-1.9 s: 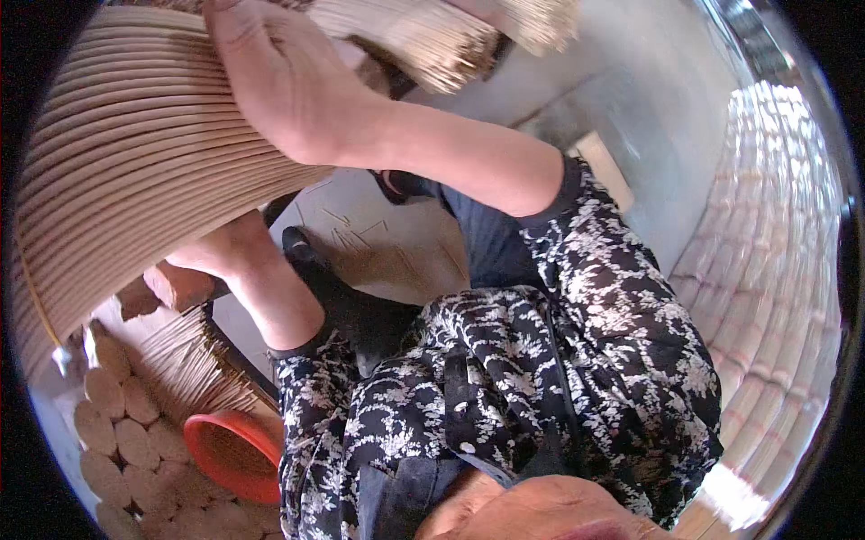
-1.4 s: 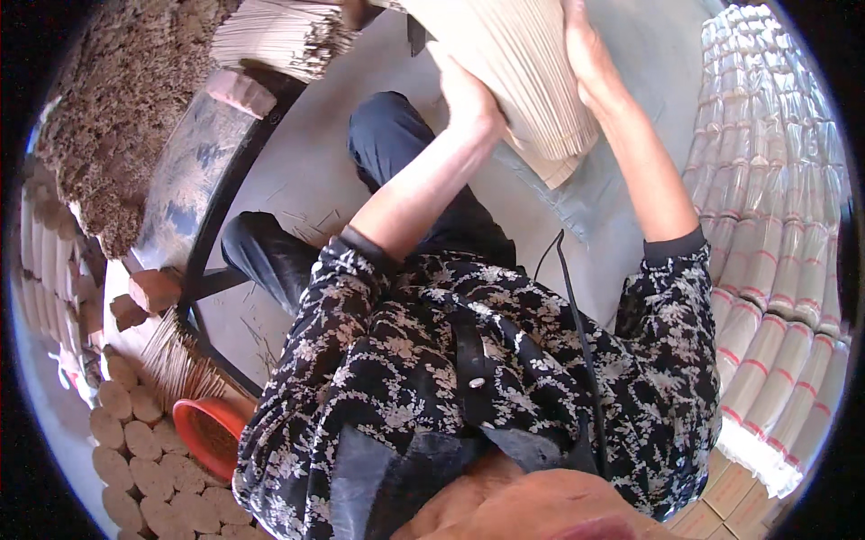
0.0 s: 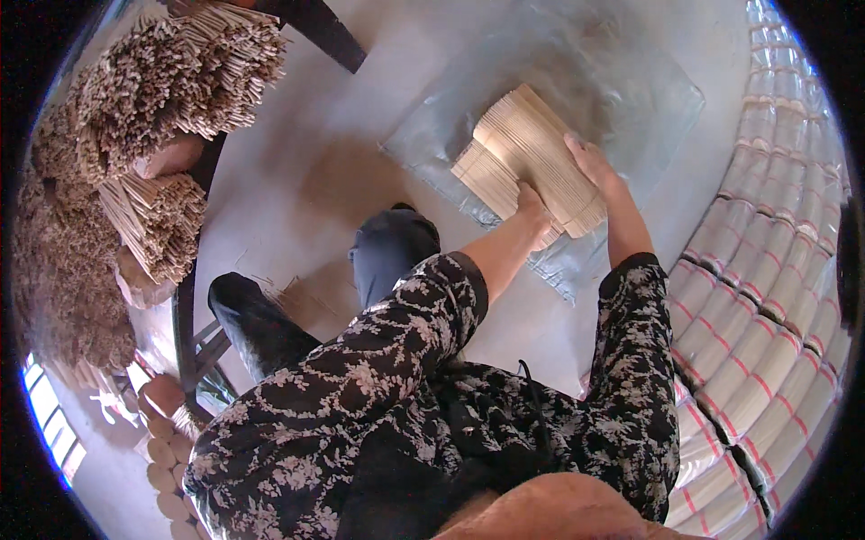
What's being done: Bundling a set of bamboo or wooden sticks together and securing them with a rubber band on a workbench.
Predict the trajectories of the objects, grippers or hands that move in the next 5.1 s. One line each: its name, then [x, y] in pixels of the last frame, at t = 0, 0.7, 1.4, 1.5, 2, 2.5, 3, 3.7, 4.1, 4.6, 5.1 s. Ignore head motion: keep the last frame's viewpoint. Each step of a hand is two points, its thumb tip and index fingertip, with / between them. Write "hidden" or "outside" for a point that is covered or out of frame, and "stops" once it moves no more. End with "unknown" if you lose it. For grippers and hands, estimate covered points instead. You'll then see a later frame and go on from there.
banded bundle of pale sticks: [543, 159] [527, 214] stops
left hand: [519, 179]/[542, 179] [544, 236]/[585, 251] [172, 334]/[189, 324] [186, 312]/[205, 314] [192, 277]/[207, 262] [195, 269]/[214, 248] [191, 266]/[210, 239] [185, 260]/[205, 227] [186, 259]/[202, 226] [177, 253]/[200, 222] [172, 267]/[199, 233]
right hand: [566, 136]/[570, 141] [612, 168]/[598, 162] [183, 335]/[184, 309] [149, 297]/[145, 274] [149, 165]/[155, 146] [141, 167]/[145, 148] [135, 161]/[141, 142] [154, 207]/[155, 188] [148, 211]/[145, 194] [130, 193]/[141, 163] [164, 237]/[157, 168]

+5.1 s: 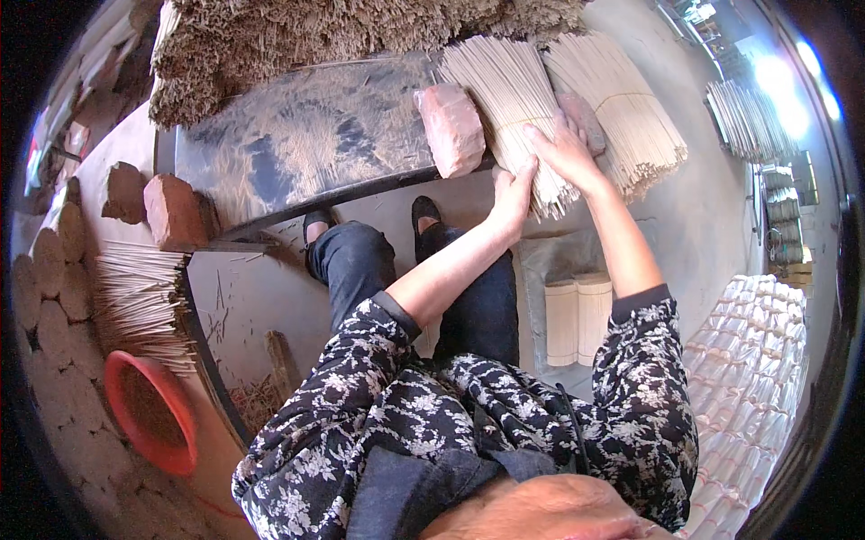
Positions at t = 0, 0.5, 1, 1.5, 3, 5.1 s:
banded bundle of pale sticks: [519, 121] [527, 137] [536, 145] [555, 158] [311, 58] [312, 58]
left hand: [534, 159]/[519, 160] [500, 139]/[510, 154] [501, 142]/[510, 157] [526, 162]/[526, 158] [207, 135]/[235, 72] [216, 115]/[241, 70]
right hand: [527, 132]/[561, 106] [565, 130]/[556, 146] [577, 140]/[549, 149] [610, 169]/[569, 165] [368, 52]/[347, 41] [373, 23]/[341, 26]

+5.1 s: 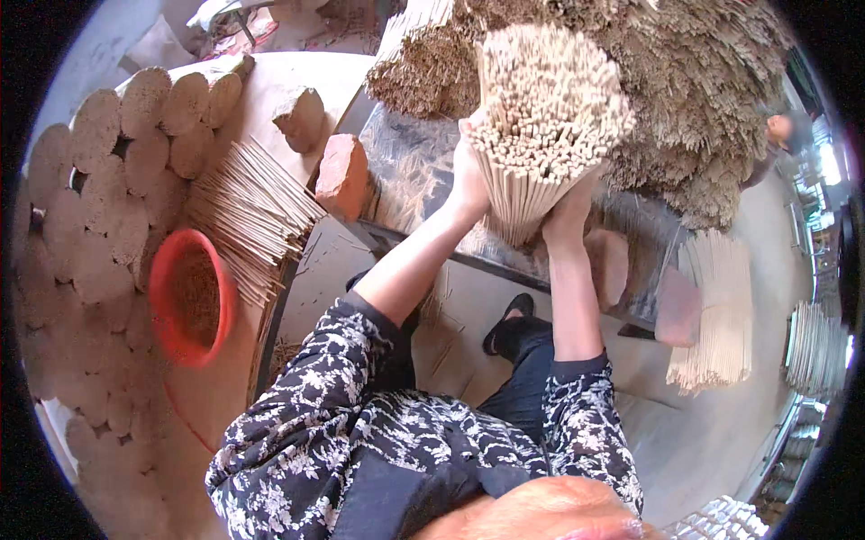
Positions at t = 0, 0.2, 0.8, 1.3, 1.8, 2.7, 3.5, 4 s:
banded bundle of pale sticks: [538, 142] [545, 147] [535, 139] [534, 132] [540, 136] [543, 138] [516, 159] [534, 151]
left hand: [466, 136]/[492, 113] [467, 154]/[492, 127] [470, 138]/[496, 114] [479, 141]/[492, 116] [490, 145]/[497, 120] [477, 151]/[498, 122] [466, 129]/[500, 108] [471, 129]/[502, 109]
right hand: [597, 153]/[567, 131] [591, 148]/[561, 131] [580, 150]/[562, 130] [578, 148]/[559, 122] [594, 151]/[571, 127] [584, 148]/[571, 125] [522, 166]/[527, 75] [587, 59]/[585, 31]

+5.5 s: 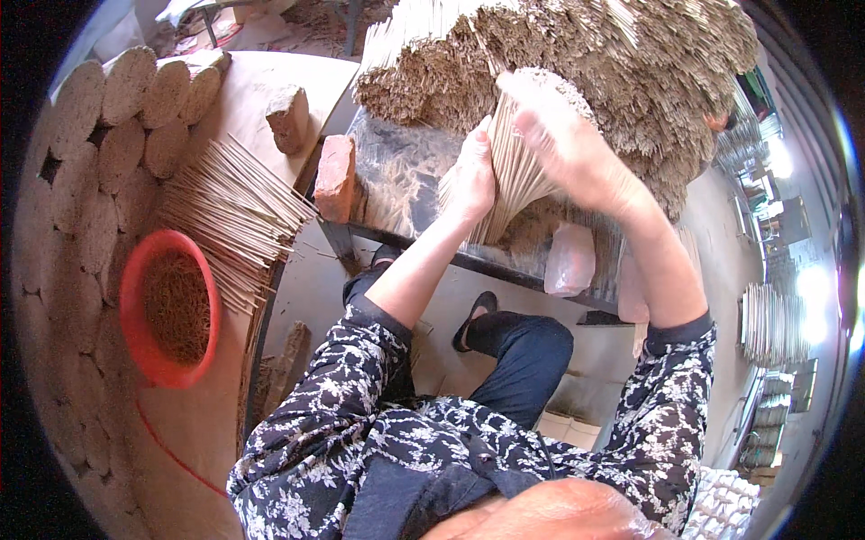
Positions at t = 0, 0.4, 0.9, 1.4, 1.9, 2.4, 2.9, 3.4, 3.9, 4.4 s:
banded bundle of pale sticks: [516, 162] [514, 162] [525, 162] [517, 167] [526, 154] [536, 139] [525, 178] [487, 220] [494, 219] [499, 226]
left hand: [479, 131]/[495, 117] [473, 125]/[488, 110] [464, 110]/[493, 116] [468, 121]/[495, 129] [472, 111]/[497, 123] [477, 98]/[499, 109] [473, 125]/[493, 131] [434, 174]/[434, 193] [483, 187]/[472, 184] [484, 189]/[483, 196]
right hand: [525, 111]/[520, 73] [514, 71]/[525, 70] [562, 99]/[551, 83] [538, 109]/[547, 84] [591, 98]/[567, 60] [537, 186]/[565, 152] [543, 205]/[554, 163] [557, 204]/[526, 203] [548, 208]/[514, 200] [553, 205]/[515, 206]

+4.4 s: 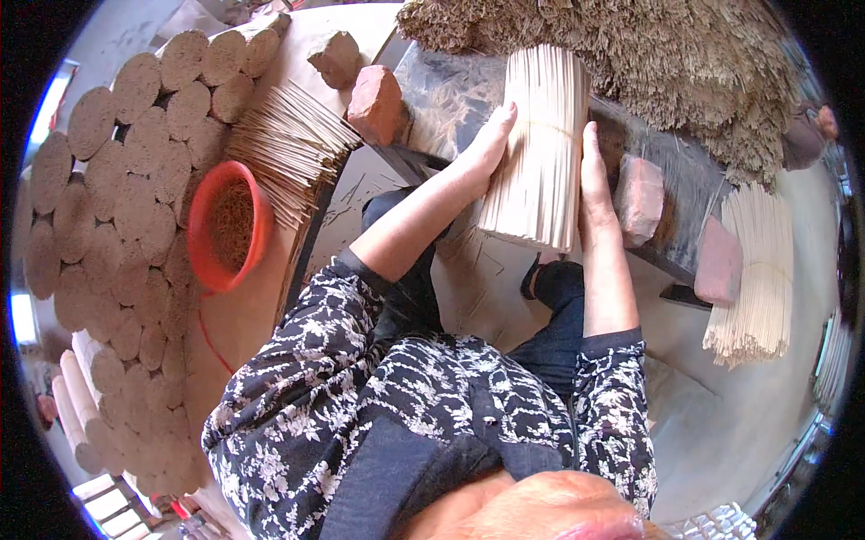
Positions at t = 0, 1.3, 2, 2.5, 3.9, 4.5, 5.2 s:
banded bundle of pale sticks: [538, 144] [522, 138] [524, 129] [522, 137] [529, 134] stops
left hand: [510, 100]/[525, 114] [491, 102]/[508, 117] [500, 93]/[513, 108] [508, 105]/[517, 113] [497, 99]/[508, 117] [502, 107]/[520, 124] [502, 101]/[503, 107]
right hand: [598, 126]/[561, 127] [573, 122]/[553, 129] [558, 113]/[567, 116] [527, 143]/[554, 124] [590, 125]/[555, 126] stops

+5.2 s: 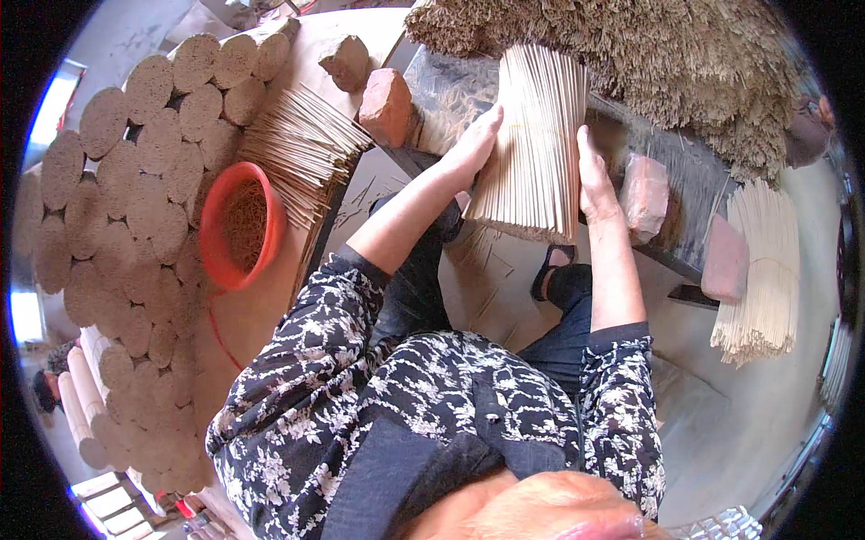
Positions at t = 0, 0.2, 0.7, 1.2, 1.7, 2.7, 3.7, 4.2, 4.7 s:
banded bundle of pale sticks: [535, 142] [529, 141] [534, 142] [548, 137] [554, 143] [534, 139] [568, 84] [564, 68] [537, 74]
left hand: [501, 108]/[503, 115] [500, 116]/[511, 126] [504, 118]/[515, 139] [516, 114]/[531, 130] [511, 112]/[519, 128] [477, 93]/[515, 108] [534, 77]/[526, 35] [485, 62]/[500, 36] [458, 50]/[492, 48]
right hand: [584, 128]/[553, 133] [575, 128]/[546, 135] [585, 132]/[553, 140] [596, 121]/[562, 135] [606, 124]/[583, 139] [587, 122]/[573, 137] [638, 89]/[615, 75] [686, 62]/[663, 50] outside

